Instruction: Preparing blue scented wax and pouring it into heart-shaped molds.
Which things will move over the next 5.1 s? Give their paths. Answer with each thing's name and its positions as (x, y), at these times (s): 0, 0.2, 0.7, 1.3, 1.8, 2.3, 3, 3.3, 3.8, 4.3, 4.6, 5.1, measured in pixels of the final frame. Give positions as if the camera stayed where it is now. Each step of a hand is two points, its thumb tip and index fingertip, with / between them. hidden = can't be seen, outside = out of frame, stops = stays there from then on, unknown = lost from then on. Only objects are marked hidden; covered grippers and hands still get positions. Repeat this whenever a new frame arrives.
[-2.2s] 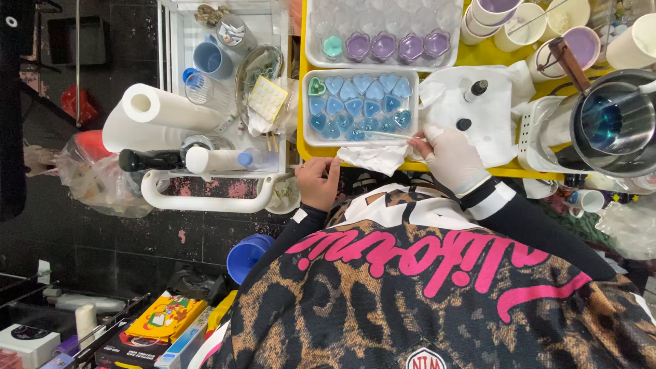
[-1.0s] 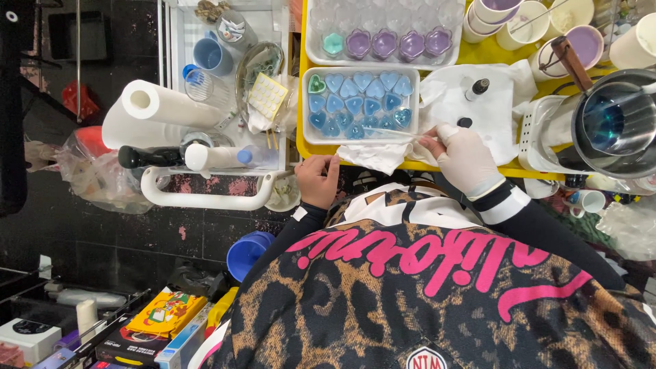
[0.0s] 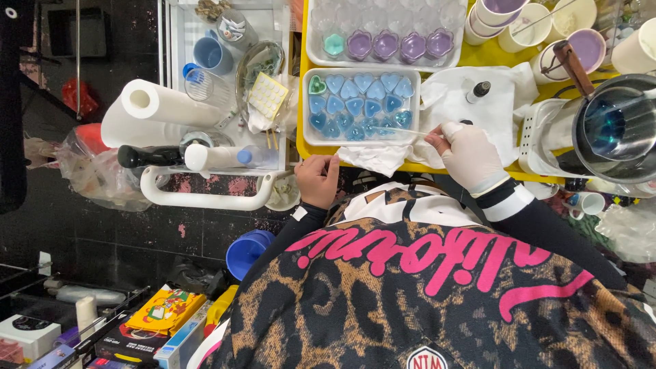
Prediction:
clear plastic pipette: (402, 130) (402, 136) (403, 128) (408, 126) (417, 128) (421, 132) (420, 130) (432, 125) (433, 124) (435, 128) (440, 127) (440, 125)
right hand: (426, 138)/(437, 138) (425, 142)/(434, 142) (426, 135)/(436, 136) (432, 135)/(443, 134) (438, 136)/(449, 135) (442, 140)/(453, 141) (442, 140)/(454, 139) (453, 137)/(465, 134) (453, 136)/(466, 135) (455, 138)/(468, 139) (464, 138)/(475, 137) (463, 136)/(474, 135)

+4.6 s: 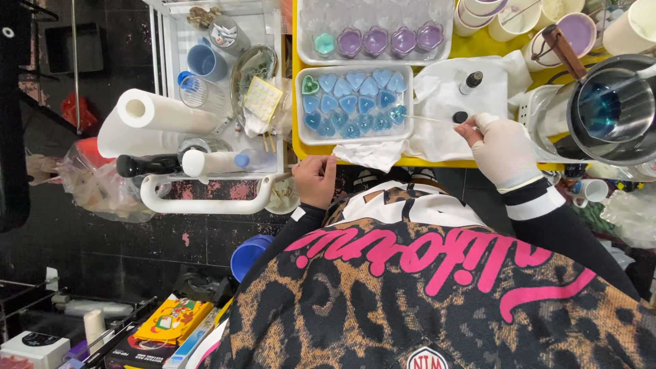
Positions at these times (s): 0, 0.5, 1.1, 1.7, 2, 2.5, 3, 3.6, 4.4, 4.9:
clear plastic pipette: (433, 120) (433, 117) (439, 120) (439, 120) (447, 121) (462, 121) (479, 129) (504, 105) (535, 101) (555, 88)
left hand: (334, 157)/(331, 162) (334, 158)/(332, 162) (333, 158)/(331, 163) (332, 158)/(330, 163) (332, 159)/(330, 164) (339, 155)/(340, 161) (423, 156)/(423, 149) (508, 131)/(505, 122) (517, 140)/(509, 117) (499, 140)/(499, 122)
right hand: (457, 129)/(468, 128) (456, 127)/(468, 126) (464, 130)/(472, 130) (465, 128)/(453, 140) (473, 132)/(462, 141) (477, 149)/(465, 153) (486, 163)/(470, 160) (537, 137)/(506, 129) (535, 118)/(538, 107) (545, 120)/(539, 115)

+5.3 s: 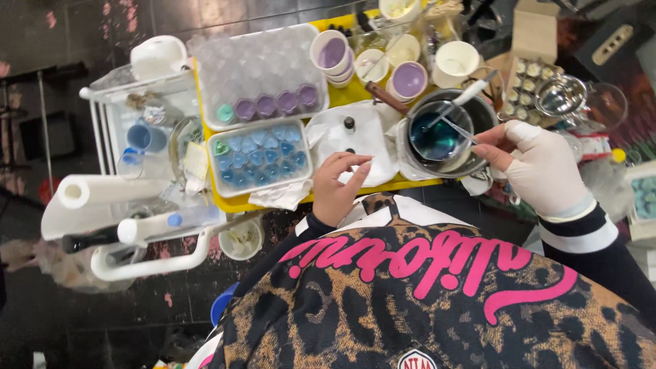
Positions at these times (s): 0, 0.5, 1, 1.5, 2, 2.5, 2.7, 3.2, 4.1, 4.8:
clear plastic pipette: (458, 129) (472, 143) (482, 153) (480, 142) (491, 131) (460, 101) (420, 17) hidden hidden hidden
small brown glass bottle: (350, 125) (350, 125) (350, 125) (350, 125) (350, 125) (350, 125) (350, 125) (350, 125) (350, 125) (328, 116)
left hand: (367, 166)/(367, 158) (364, 163)/(367, 156) (358, 162)/(360, 156) (360, 161)/(362, 156) (356, 162)/(358, 157) (335, 167)/(336, 162) (315, 170)/(317, 167) (290, 183)/(291, 181) (292, 172)/(293, 167) (344, 125)/(332, 115)
right hand: (477, 151)/(478, 142) (481, 156)/(498, 151) (495, 162)/(506, 156) (493, 150)/(507, 144) (509, 139)/(501, 133) (455, 96)/(447, 97) (420, 38)/(422, 32) (369, 34)/(366, 30) (368, 54)/(368, 48) (421, 64)/(429, 47)

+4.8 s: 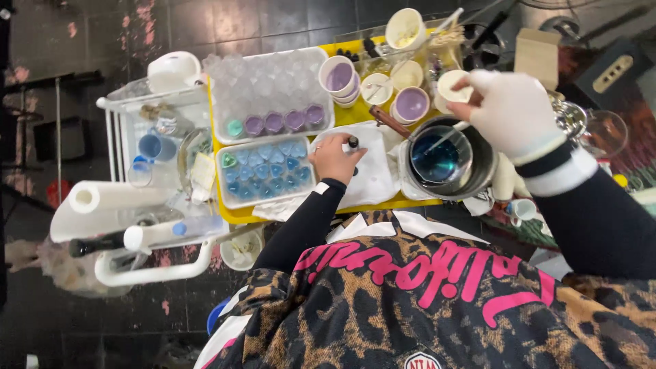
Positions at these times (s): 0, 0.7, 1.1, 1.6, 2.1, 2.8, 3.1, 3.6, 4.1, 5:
small brown glass bottle: (351, 145) (323, 153) (314, 170) (337, 162) (350, 156) (351, 166) (359, 172) (368, 163) (362, 160) (366, 178)
black bottle cap: (355, 171) (355, 171) (369, 160) (392, 142) (380, 134) (360, 151) (362, 149) (364, 146) (367, 144) hidden
left hand: (364, 152)/(352, 142) (336, 168)/(337, 145) (319, 184)/(316, 162) (337, 170)/(340, 157) (342, 168)/(348, 155) (341, 163)/(350, 159) (350, 169)/(351, 158) (358, 164)/(358, 144) (351, 162)/(357, 148) (362, 172)/(364, 154)
right hand: (450, 106)/(458, 91) (372, 195)/(366, 185) (374, 170)/(371, 165) (400, 150)/(391, 140) (389, 156)/(383, 125) (380, 167)/(366, 155) (369, 171)/(387, 152) (374, 156)/(388, 139) (371, 155)/(379, 138) (370, 176)/(384, 164)

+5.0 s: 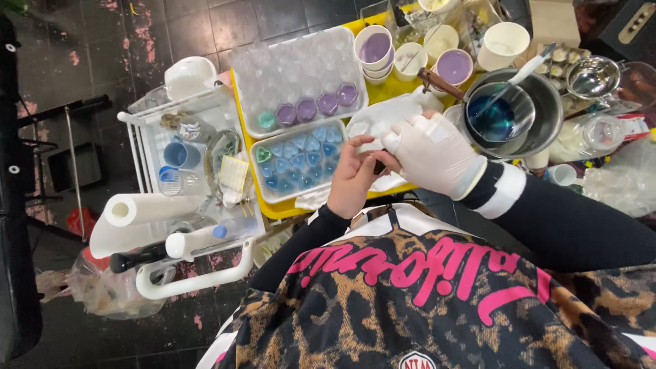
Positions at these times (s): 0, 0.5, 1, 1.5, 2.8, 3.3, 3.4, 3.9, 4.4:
small brown glass bottle: (378, 165) (374, 61) (379, 24) (370, 32) hidden hidden hidden hidden hidden
white-handled stirring spoon: (510, 83) (510, 83) (510, 83) (510, 83) (510, 83) (468, 106) (462, 108) (442, 140) (436, 138)
small steel pot with wooden handle: (499, 113) (499, 113) (499, 113) (499, 113) (499, 113) (451, 138) (446, 138) (424, 144) (414, 146)
left hand: (372, 158)/(372, 140) (330, 158)/(328, 140) (288, 189)/(285, 176) (291, 182)/(291, 172) (379, 128)/(374, 113) (378, 107)/(383, 104) (373, 110)/(375, 110) (352, 130)/(353, 127) (346, 131)/(347, 130)
right hand: (380, 160)/(392, 146) (377, 54)/(393, 42) (381, 11)/(381, 4) (374, 28)/(368, 20) (523, 79)/(553, 52) (469, 86)/(469, 90) (464, 87)/(464, 89) (453, 135)/(446, 133) (454, 127)/(449, 127)

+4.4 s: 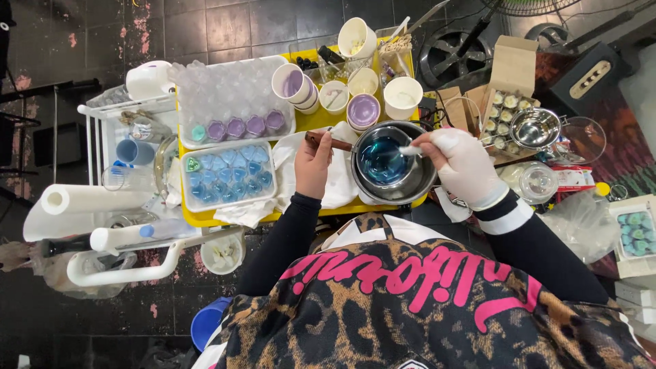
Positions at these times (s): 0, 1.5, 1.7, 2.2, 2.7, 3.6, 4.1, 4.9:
white-handled stirring spoon: (400, 151) (437, 153) (437, 151) (443, 154) (440, 154) (444, 164) (433, 170) (441, 168)
small steel pot with wooden handle: (383, 157) (419, 145) (419, 145) (419, 145) (419, 145) (419, 145) (419, 145) (404, 166)
small clear plastic mold cup: hidden hidden hidden hidden (278, 88) (332, 164) (329, 177) (329, 177)
left hand: (326, 137)/(328, 136) (353, 156)/(349, 142) (328, 133)/(320, 122) (320, 110)/(301, 93) (312, 107)/(306, 95) (338, 177)/(334, 147) (333, 194)/(326, 150) (360, 165)/(349, 167)
right hand: (424, 146)/(421, 145) (436, 160)/(437, 150) (440, 155)/(442, 149) (454, 160)/(454, 152) (451, 158)/(450, 150) (453, 162)/(454, 165) (441, 175)/(440, 171) (459, 173)/(455, 169)

